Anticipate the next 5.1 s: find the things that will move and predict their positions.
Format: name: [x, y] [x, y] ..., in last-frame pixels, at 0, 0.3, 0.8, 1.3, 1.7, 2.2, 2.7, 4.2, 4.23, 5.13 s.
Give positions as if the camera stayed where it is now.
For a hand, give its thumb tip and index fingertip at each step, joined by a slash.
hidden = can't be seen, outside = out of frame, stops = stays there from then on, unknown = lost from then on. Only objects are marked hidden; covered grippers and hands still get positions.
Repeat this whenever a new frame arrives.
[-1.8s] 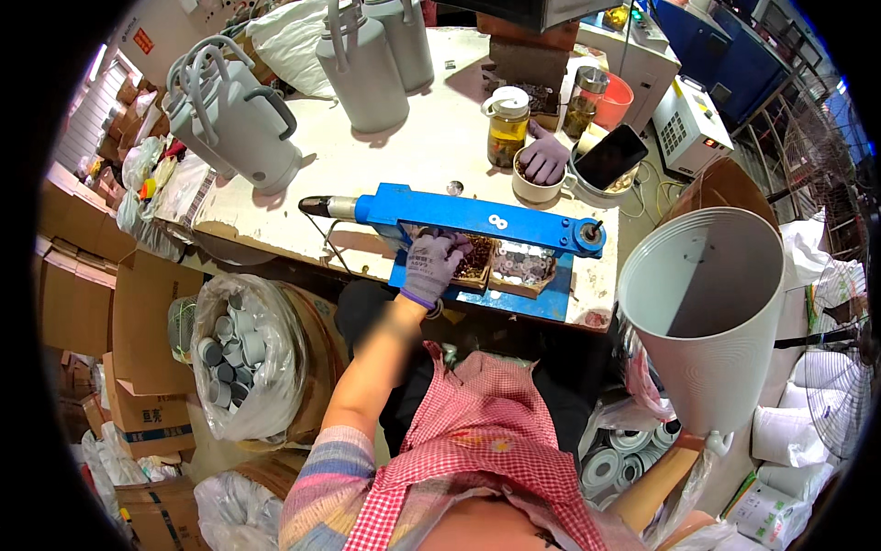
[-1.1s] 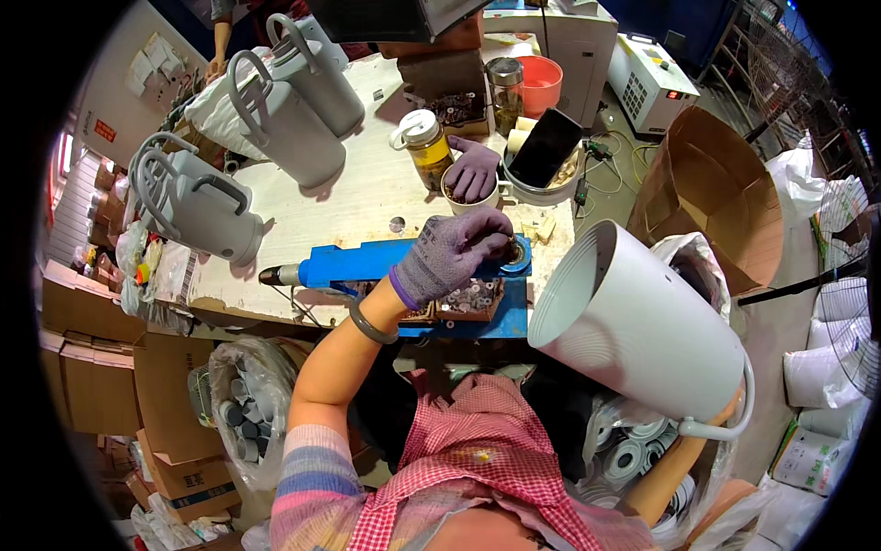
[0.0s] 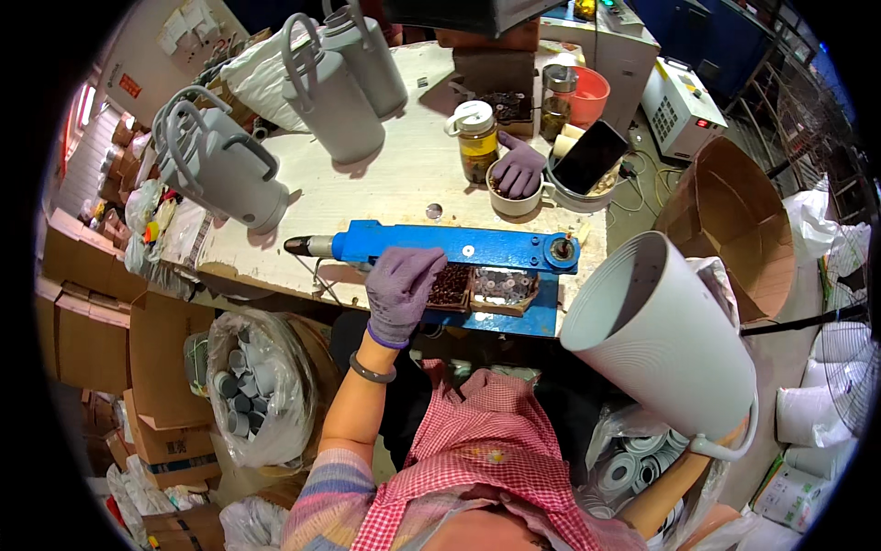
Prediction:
light grey thermos shell with carry loop: [663, 337] [652, 337] [657, 326] [536, 256] [495, 253] [487, 274] [456, 274] [488, 250] [485, 250] [465, 242]
dark grey side handle: hidden hidden hidden hidden hidden hidden hidden [774, 239] [765, 209] [476, 178]
left hand: [441, 264]/[437, 250] [549, 250]/[552, 228] [564, 254]/[562, 228] [413, 275]/[423, 280] [385, 266]/[394, 273] [363, 271]/[372, 263] [339, 261]/[355, 262] [396, 243]/[397, 240] [395, 243]/[397, 240] [408, 253]/[405, 250]
right hand: [741, 403]/[740, 386] [747, 398]/[736, 377] [753, 378]/[741, 356] [677, 257]/[659, 228] [626, 256]/[612, 231] [675, 317]/[680, 317] [698, 314]/[701, 308] [765, 283]/[763, 259] [759, 262]/[751, 238] [497, 177]/[493, 181]

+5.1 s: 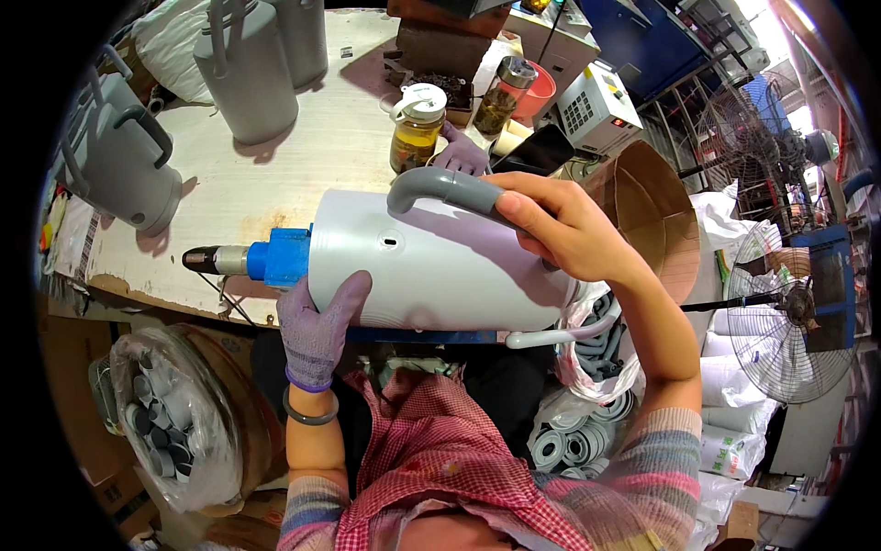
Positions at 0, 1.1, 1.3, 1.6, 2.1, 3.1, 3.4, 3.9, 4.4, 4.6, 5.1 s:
light grey thermos shell with carry loop: [440, 264] [572, 283] [591, 301] [585, 313] [595, 306] [588, 315] [598, 313] [596, 283] [569, 265] stops
dark grey side handle: [465, 190] [611, 216] [654, 250] [660, 278] [644, 285] [643, 296] [645, 299] [623, 233] [595, 225] [593, 226] [586, 229]
left hand: [363, 274]/[349, 264] [386, 301]/[378, 282] [389, 286]/[383, 277] [370, 288]/[366, 280] [535, 260]/[531, 247] [486, 288]/[489, 272] [531, 270]/[535, 249] [502, 262]/[499, 224] [503, 263]/[498, 271] stops
right hand: [503, 198]/[478, 193] [621, 236]/[618, 212] [657, 272]/[655, 259] [660, 297]/[657, 289] [644, 305]/[647, 289] [643, 315]/[645, 306] [646, 316]/[648, 305] [636, 246]/[638, 249] [607, 240]/[611, 235] [604, 241]/[609, 236] [592, 229]/[600, 239]

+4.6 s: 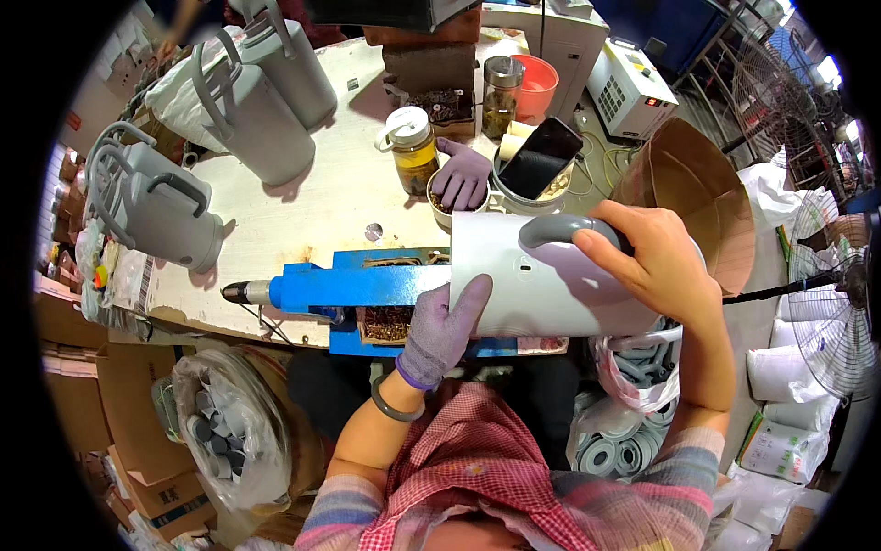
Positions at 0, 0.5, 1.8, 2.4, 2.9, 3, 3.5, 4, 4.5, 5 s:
light grey thermos shell with carry loop: [557, 278] [552, 278] [533, 281] [541, 289] [678, 470] [615, 470] [500, 446] [390, 394] [361, 458] [279, 442]
dark grey side handle: [573, 227] [565, 233] [568, 271] [555, 251] [656, 382] [672, 407] [513, 359] [336, 299] [286, 394] [183, 393]
round grey thermos base cap: hidden hidden hidden hidden hidden hidden hidden hidden [461, 465] [425, 373]
left hand: [484, 281]/[492, 287] [487, 283]/[496, 287] [495, 296]/[503, 293] [486, 272]/[491, 282] [532, 407]/[544, 424] [532, 400]/[548, 402] [406, 434]/[396, 414] [296, 404]/[297, 380] [252, 436]/[278, 419] [189, 497]/[173, 471]
right hand: [583, 244]/[600, 235] [564, 233]/[590, 240] [545, 279]/[589, 267] [536, 265]/[580, 258] [715, 417]/[692, 419] [683, 399]/[668, 396] [600, 426]/[614, 413] [599, 448]/[626, 403] [462, 526]/[456, 483] [390, 381]/[349, 288]

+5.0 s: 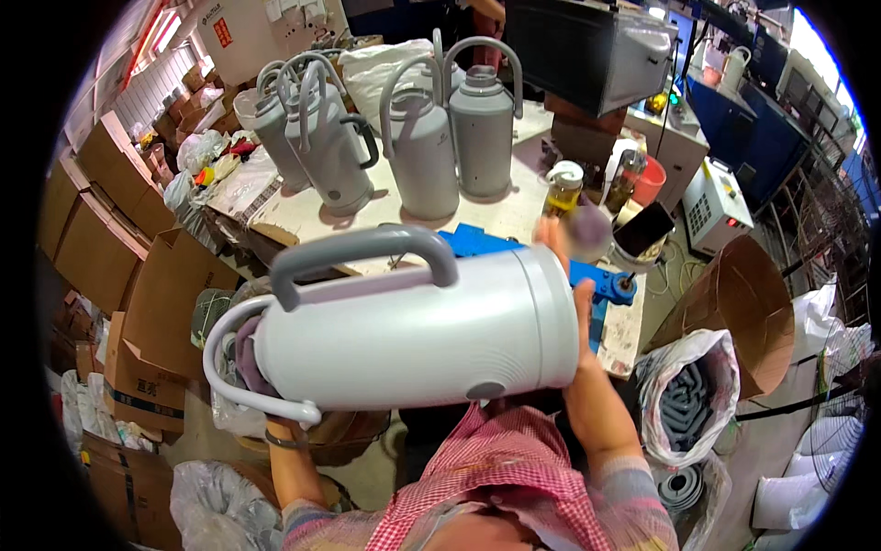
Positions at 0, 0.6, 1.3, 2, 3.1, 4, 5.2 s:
light grey thermos shell with carry loop: [410, 331] [304, 204] [296, 200] [293, 182] stops
light grey thermos shell with carry loop: [421, 156] [421, 156] [408, 157] [453, 205] [780, 385] [708, 366] [682, 371]
dark grey side handle: [361, 244] [345, 156] [334, 162] [319, 148] stops
round grey thermos base cap: [557, 315] [350, 249] [333, 249] hidden [329, 219] stops
left hand: [249, 348]/[249, 320] [273, 142]/[263, 137] [320, 216]/[274, 220] [344, 279]/[335, 253] [528, 312]/[524, 299] [581, 277]/[581, 257] [623, 282]/[624, 265]
right hand: [567, 277]/[533, 238] [482, 237]/[476, 202] [412, 51]/[417, 64] [675, 141]/[639, 143] [751, 471]/[749, 437] [732, 452]/[730, 430] [709, 460]/[704, 444]

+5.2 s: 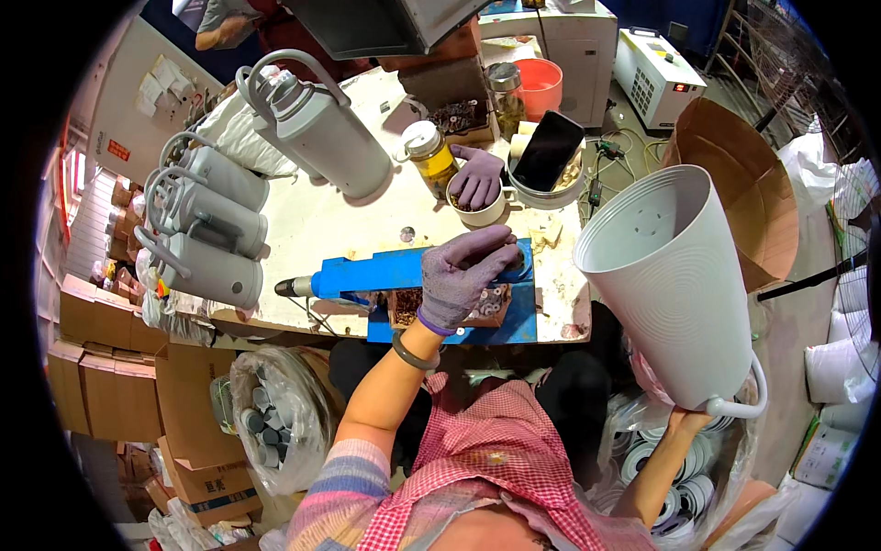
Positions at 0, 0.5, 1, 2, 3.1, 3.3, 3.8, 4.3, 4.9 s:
light grey thermos shell with carry loop: [672, 285] [710, 300] [663, 335] [657, 335] [650, 332] [651, 335] [596, 275] [463, 267] [457, 263]
left hand: [508, 254]/[505, 230] [463, 317]/[466, 301] [484, 301]/[487, 286] [427, 289]/[422, 261] [500, 265]/[501, 243] [507, 262]/[508, 242] [458, 294]/[468, 263] [358, 295]/[370, 296] [352, 299]/[358, 292]
right hand: [726, 392]/[718, 373] [754, 379]/[747, 359] [744, 392]/[738, 372] [741, 391]/[735, 374] [739, 387]/[732, 374] [740, 387]/[730, 375] [745, 290]/[727, 261] [607, 265]/[596, 231] [597, 266]/[587, 233]

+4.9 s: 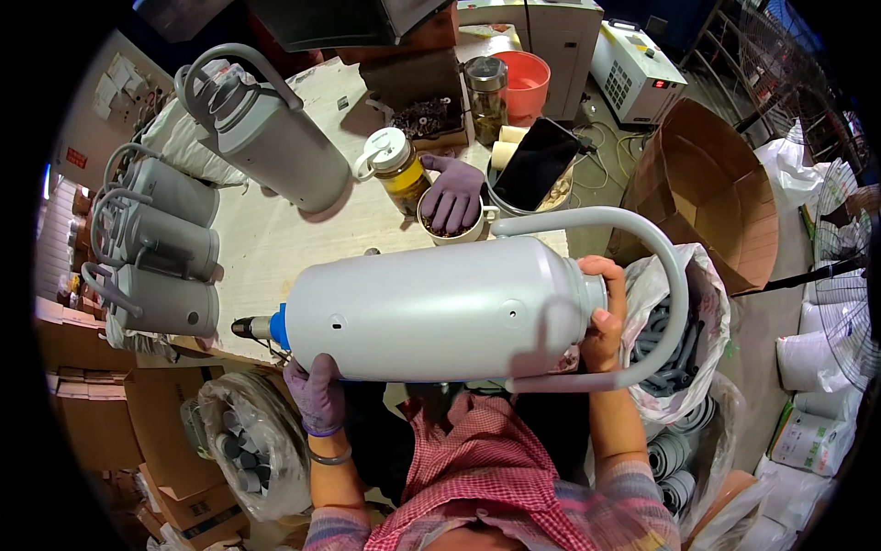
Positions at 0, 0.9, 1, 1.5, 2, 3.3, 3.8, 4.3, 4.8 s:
light grey thermos shell with carry loop: [440, 311] [431, 317] [421, 312] [409, 316] [419, 294] [424, 326] [407, 326] [388, 330] [376, 345]
dark grey side handle: hidden hidden hidden [672, 298] [717, 362] [391, 211] [384, 268] [397, 273] [355, 284]
left hand: [321, 354]/[325, 341] [307, 357]/[310, 332] [300, 352]/[304, 328] [293, 360]/[292, 334] [302, 337]/[301, 313] [340, 345]/[334, 324] [346, 352]/[339, 330] [352, 352]/[344, 331] [319, 360]/[309, 333]
right hand: [600, 313]/[585, 269] [672, 319]/[676, 315] [675, 313]/[686, 305] [669, 313]/[670, 313] [700, 374]/[710, 362] [456, 234]/[463, 267] [402, 281]/[444, 290] [422, 292]/[460, 294] [361, 320]/[392, 264]

